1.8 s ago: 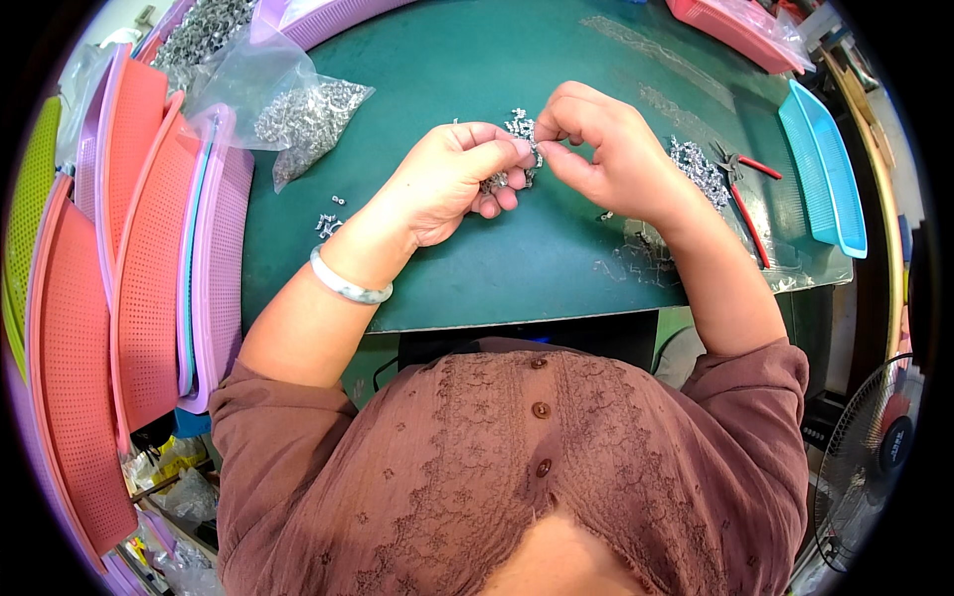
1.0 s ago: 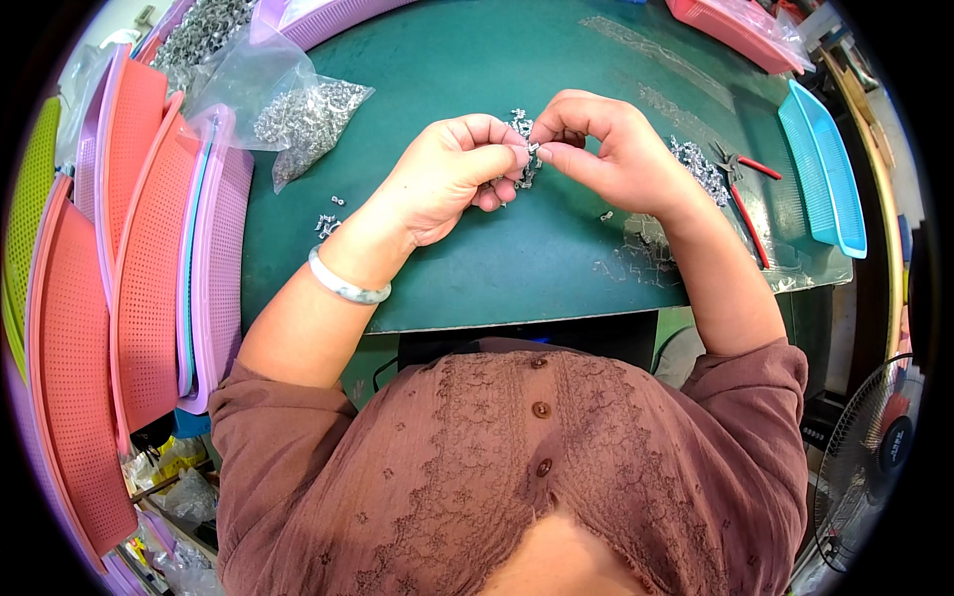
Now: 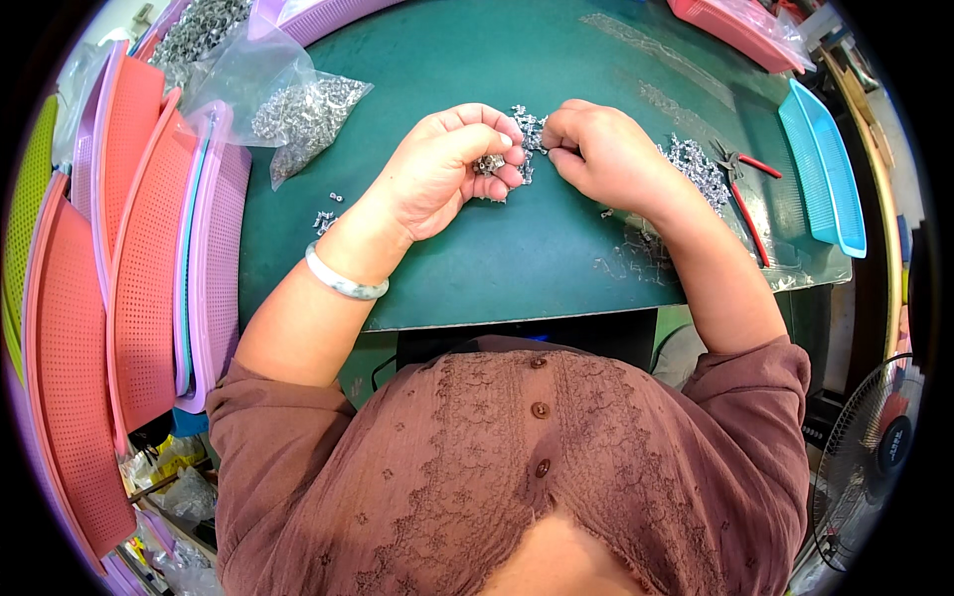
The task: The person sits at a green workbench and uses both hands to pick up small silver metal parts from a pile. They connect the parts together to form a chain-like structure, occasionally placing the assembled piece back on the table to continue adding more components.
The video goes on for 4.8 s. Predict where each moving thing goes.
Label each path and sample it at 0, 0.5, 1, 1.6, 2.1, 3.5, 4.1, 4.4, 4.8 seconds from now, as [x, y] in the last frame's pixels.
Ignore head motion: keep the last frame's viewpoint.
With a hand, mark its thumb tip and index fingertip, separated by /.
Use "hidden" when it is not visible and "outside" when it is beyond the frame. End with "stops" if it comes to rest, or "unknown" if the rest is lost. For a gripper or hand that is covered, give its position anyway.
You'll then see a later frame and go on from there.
small silver metal part: hidden hidden hidden hidden hidden [546, 173] [530, 153] stops
left hand: [502, 138]/[516, 138] [518, 137]/[522, 149] [522, 144]/[525, 149] [527, 152]/[528, 147] [506, 135]/[515, 131] [519, 143]/[520, 151] [519, 146]/[524, 165] [517, 145]/[522, 160] [520, 146]/[523, 152]
right hand: [560, 152]/[561, 148] [549, 143]/[552, 136] [542, 149]/[542, 138] [545, 151]/[542, 138] [557, 146]/[561, 136] [562, 176]/[565, 170] [549, 159]/[551, 149] [548, 156]/[548, 144] [546, 156]/[545, 143]

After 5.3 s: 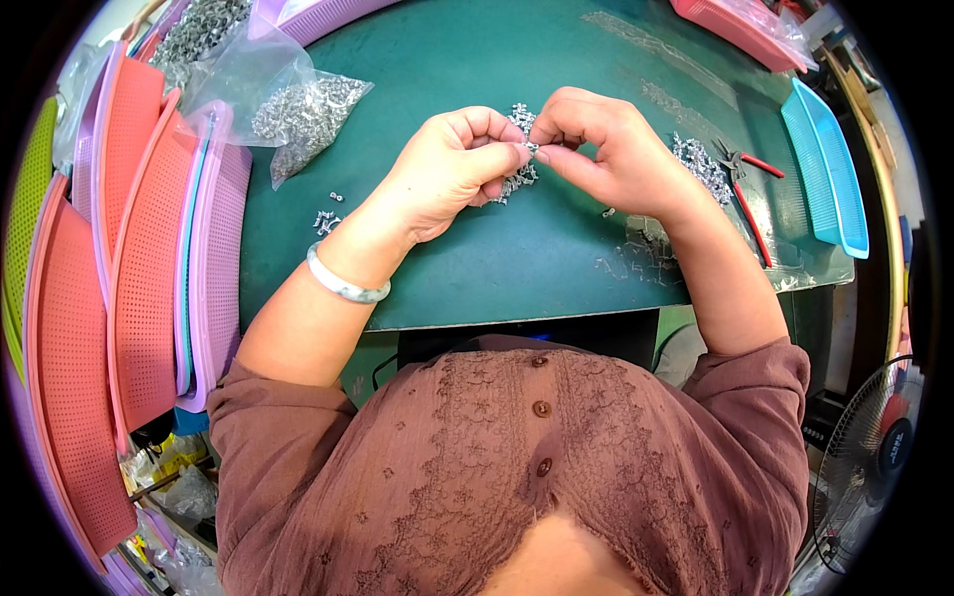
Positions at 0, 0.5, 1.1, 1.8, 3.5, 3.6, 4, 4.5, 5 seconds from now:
bunch of small silver metal parts: [472, 144] [462, 123] hidden hidden hidden hidden hidden hidden hidden
left hand: [527, 148]/[524, 147] [460, 87]/[474, 91] [226, 25]/[231, 23] [427, 23]/[429, 19] [503, 154]/[505, 142] [503, 155]/[505, 142] [505, 151]/[506, 142] [527, 151]/[521, 160] [534, 158]/[528, 154]
right hand: [550, 156]/[547, 144] [556, 148]/[556, 139] [568, 124]/[568, 117] [567, 153]/[559, 144] [560, 166]/[551, 160] [559, 167]/[550, 159] [559, 151]/[557, 144] [553, 152]/[550, 143] [552, 151]/[551, 138]

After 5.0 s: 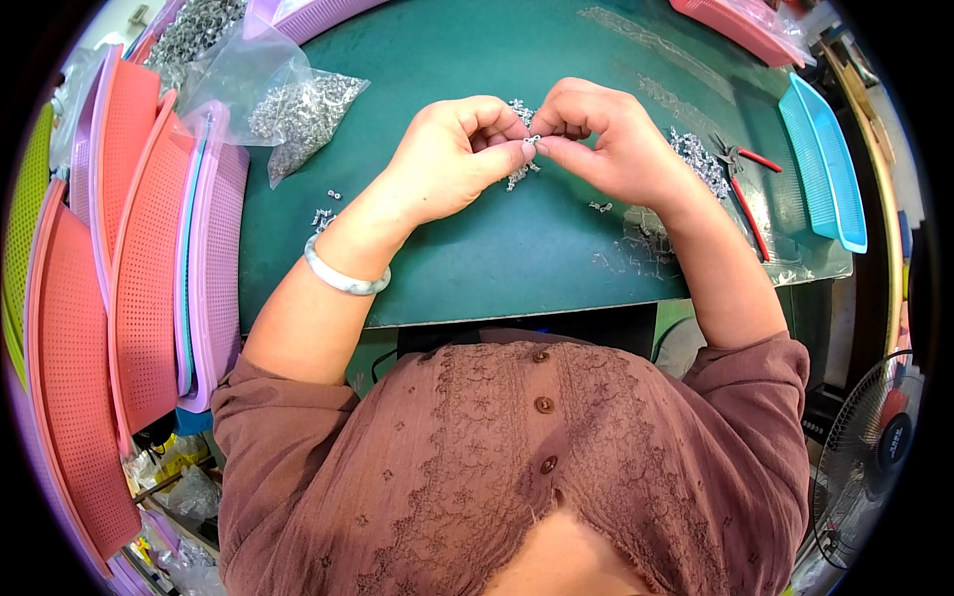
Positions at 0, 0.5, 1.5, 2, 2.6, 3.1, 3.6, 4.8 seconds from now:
left hand: [529, 154]/[523, 150] [527, 153]/[523, 150] [523, 144]/[524, 148] [522, 142]/[528, 151] [521, 136]/[530, 145] [521, 141]/[528, 150] [517, 135]/[529, 148] [502, 125]/[514, 125]

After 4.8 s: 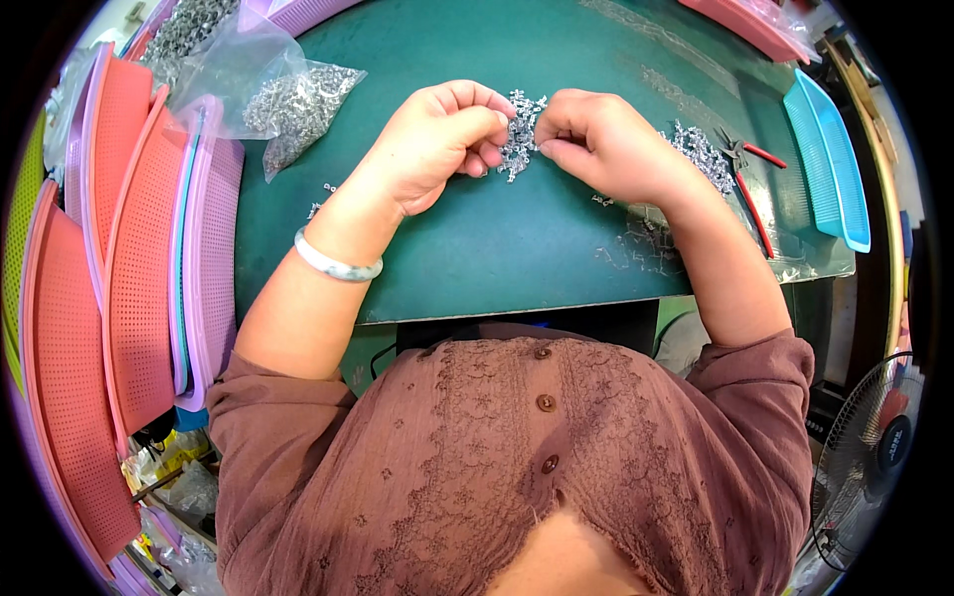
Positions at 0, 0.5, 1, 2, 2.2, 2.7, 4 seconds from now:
left hand: [502, 116]/[514, 116] [524, 134]/[529, 142] [512, 122]/[520, 132] [507, 119]/[514, 127] [505, 119]/[513, 127] [511, 128]/[514, 136] [515, 117]/[524, 138]
right hand: [551, 146]/[550, 140] [546, 137]/[545, 140] [584, 181]/[586, 171] [530, 156]/[534, 151] [531, 156]/[533, 152] [539, 135]/[538, 129] [550, 126]/[543, 120]

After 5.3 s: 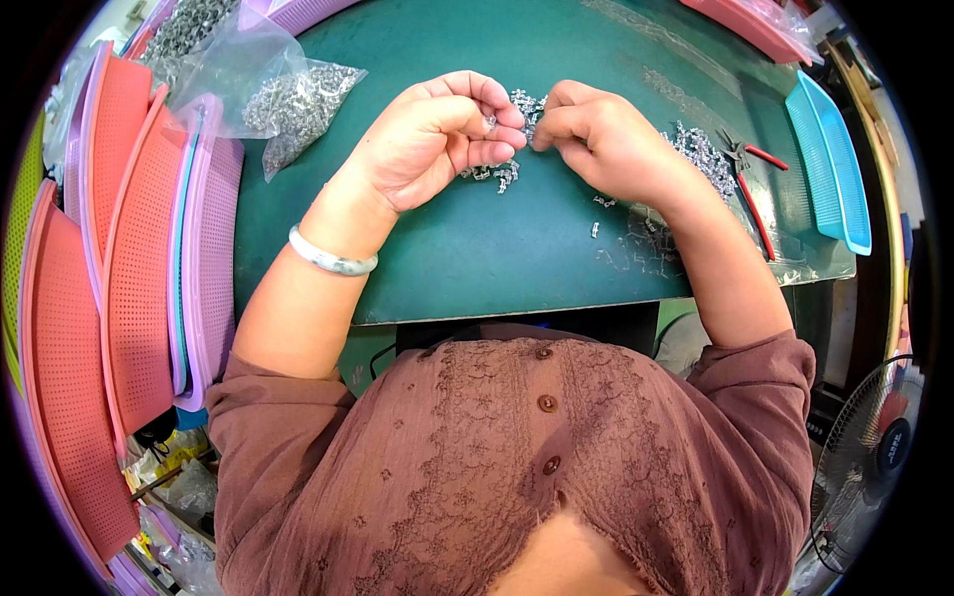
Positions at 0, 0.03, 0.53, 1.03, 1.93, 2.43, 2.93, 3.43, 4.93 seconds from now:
bunch of small silver metal parts: [489, 122] [487, 121] [475, 145] hidden hidden [530, 131] stops
left hand: [490, 115]/[508, 99] [489, 113]/[507, 97] [503, 114]/[511, 116] [507, 117]/[513, 123] [510, 121]/[515, 130] [524, 134]/[527, 145] stops
right hand: [563, 140]/[547, 141] [566, 140]/[550, 141] [560, 149]/[559, 144] [583, 162]/[579, 152] [559, 142]/[561, 138] [550, 134]/[551, 126] [552, 135]/[550, 128] [554, 136]/[551, 127] [547, 135]/[547, 125]

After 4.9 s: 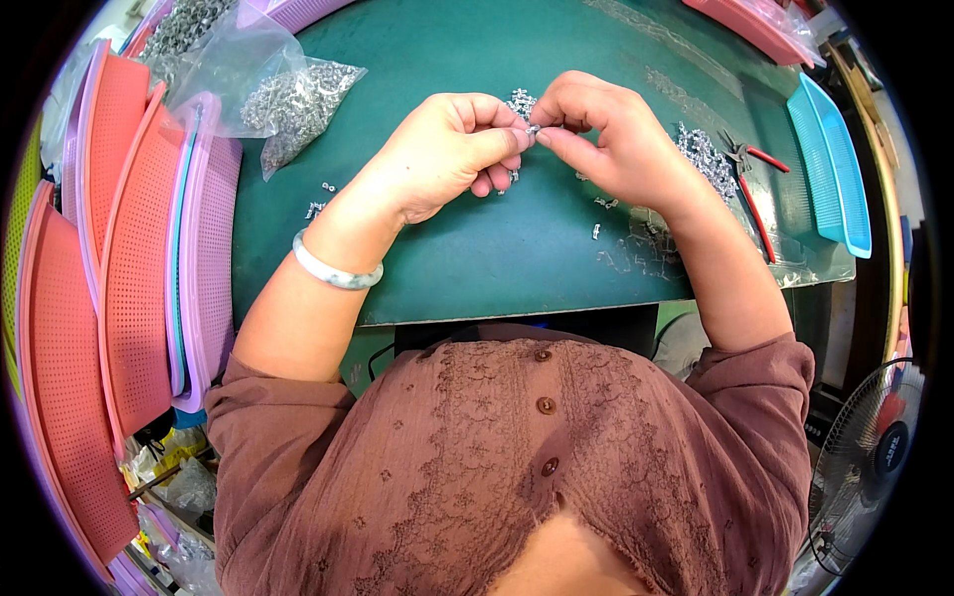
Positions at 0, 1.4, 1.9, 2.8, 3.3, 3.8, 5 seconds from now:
bunch of small silver metal parts: [532, 131] [475, 138] [471, 142] [527, 119] [526, 118] [474, 129] [487, 159]
left hand: [526, 137]/[528, 145] [497, 107]/[507, 108] [493, 110]/[508, 113] [520, 123]/[523, 125] [516, 115]/[517, 117] [485, 101]/[497, 95] [523, 127]/[527, 138]

